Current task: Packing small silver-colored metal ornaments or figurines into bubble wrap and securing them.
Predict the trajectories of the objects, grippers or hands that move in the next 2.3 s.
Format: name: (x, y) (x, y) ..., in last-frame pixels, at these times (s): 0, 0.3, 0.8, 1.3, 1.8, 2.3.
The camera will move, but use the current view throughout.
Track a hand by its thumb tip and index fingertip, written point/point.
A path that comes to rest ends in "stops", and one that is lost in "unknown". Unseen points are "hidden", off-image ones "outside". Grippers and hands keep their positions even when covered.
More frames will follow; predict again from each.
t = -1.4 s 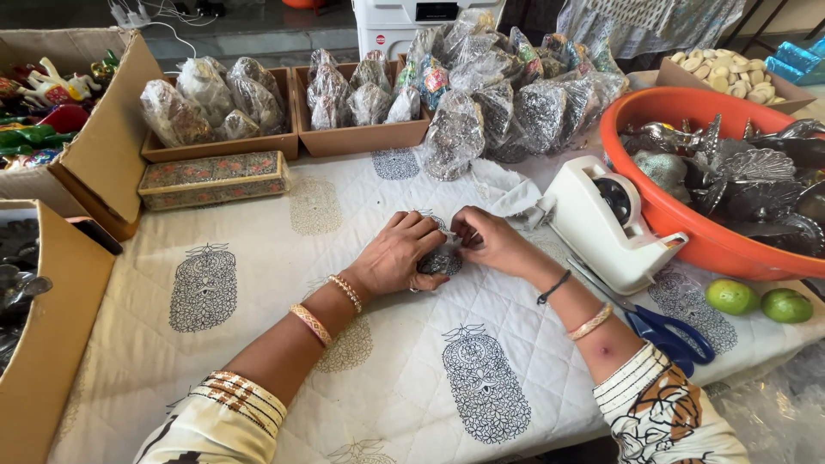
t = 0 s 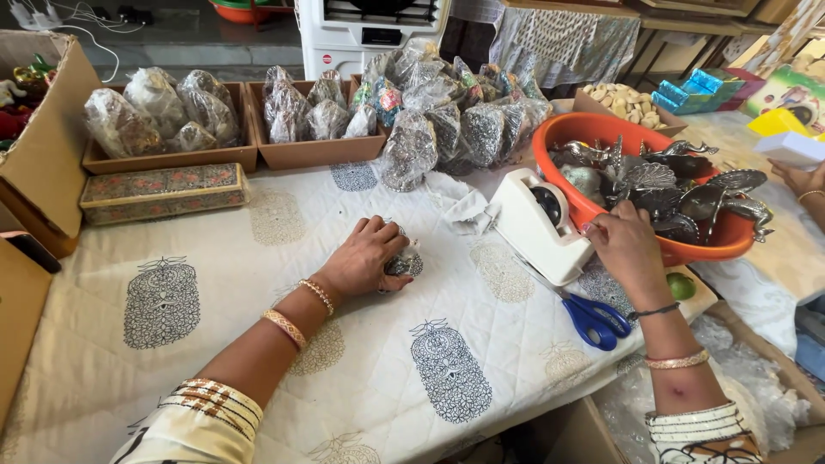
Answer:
piece of clear tape: hidden (589, 236) (599, 246) (579, 271) (419, 245) (409, 245)
right hand: (591, 229)/(598, 229) (599, 231)/(604, 228) (603, 255)/(605, 248) (575, 278)/(585, 276) (421, 249)/(428, 245) (410, 249)/(418, 245)

